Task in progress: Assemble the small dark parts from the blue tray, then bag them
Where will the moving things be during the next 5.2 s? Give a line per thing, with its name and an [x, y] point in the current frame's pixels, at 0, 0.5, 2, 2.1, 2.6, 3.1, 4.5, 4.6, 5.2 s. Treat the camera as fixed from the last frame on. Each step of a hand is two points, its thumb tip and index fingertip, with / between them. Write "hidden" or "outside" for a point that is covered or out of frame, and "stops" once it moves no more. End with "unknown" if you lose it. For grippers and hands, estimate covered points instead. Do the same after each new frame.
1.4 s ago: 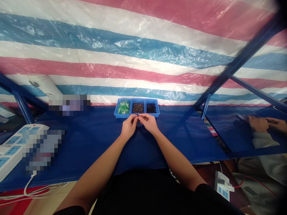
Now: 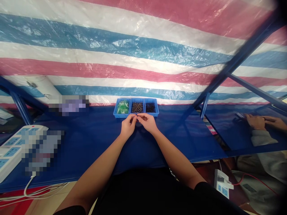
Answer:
small dark part: hidden hidden hidden hidden hidden [134, 125] [137, 117] stops
left hand: [136, 118]/[137, 117] [136, 118]/[137, 117] [136, 118]/[137, 118] [136, 118]/[137, 118] [131, 115]/[132, 115] [127, 114]/[128, 114] [137, 118]/[138, 118] [137, 118]/[138, 118] [136, 118]/[136, 116]
right hand: [138, 118]/[137, 115] [138, 117]/[137, 115] [137, 118]/[137, 115] [138, 118]/[137, 115] [139, 116]/[138, 112] [135, 126]/[134, 125] [138, 117]/[137, 115] stops

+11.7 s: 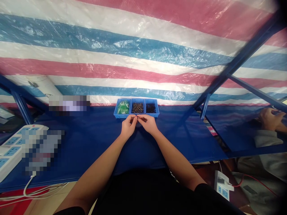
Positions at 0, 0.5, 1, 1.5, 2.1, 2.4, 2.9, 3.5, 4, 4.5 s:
small dark part: hidden hidden hidden hidden hidden hidden [131, 126] [136, 117] stops
left hand: [137, 119]/[137, 119] [137, 118]/[137, 119] [136, 118]/[136, 122] [136, 118]/[137, 119] [136, 118]/[136, 123] [132, 116]/[134, 121] [126, 114]/[130, 119] [136, 118]/[137, 116] stops
right hand: [138, 119]/[137, 116] [138, 119]/[137, 117] [137, 120]/[136, 118] [138, 120]/[137, 117] [137, 120]/[137, 118] [138, 117]/[138, 114] [133, 129]/[132, 125] [138, 118]/[137, 117] stops

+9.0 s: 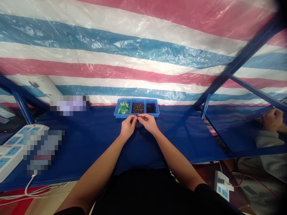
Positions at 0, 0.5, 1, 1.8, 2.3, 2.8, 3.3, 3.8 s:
left hand: [137, 119]/[137, 118] [134, 117]/[135, 116] [120, 114]/[123, 115] [136, 118]/[136, 115] [137, 118]/[138, 118] stops
right hand: [139, 118]/[138, 116] [143, 115]/[142, 111] [134, 123]/[131, 120] [139, 118]/[137, 116] stops

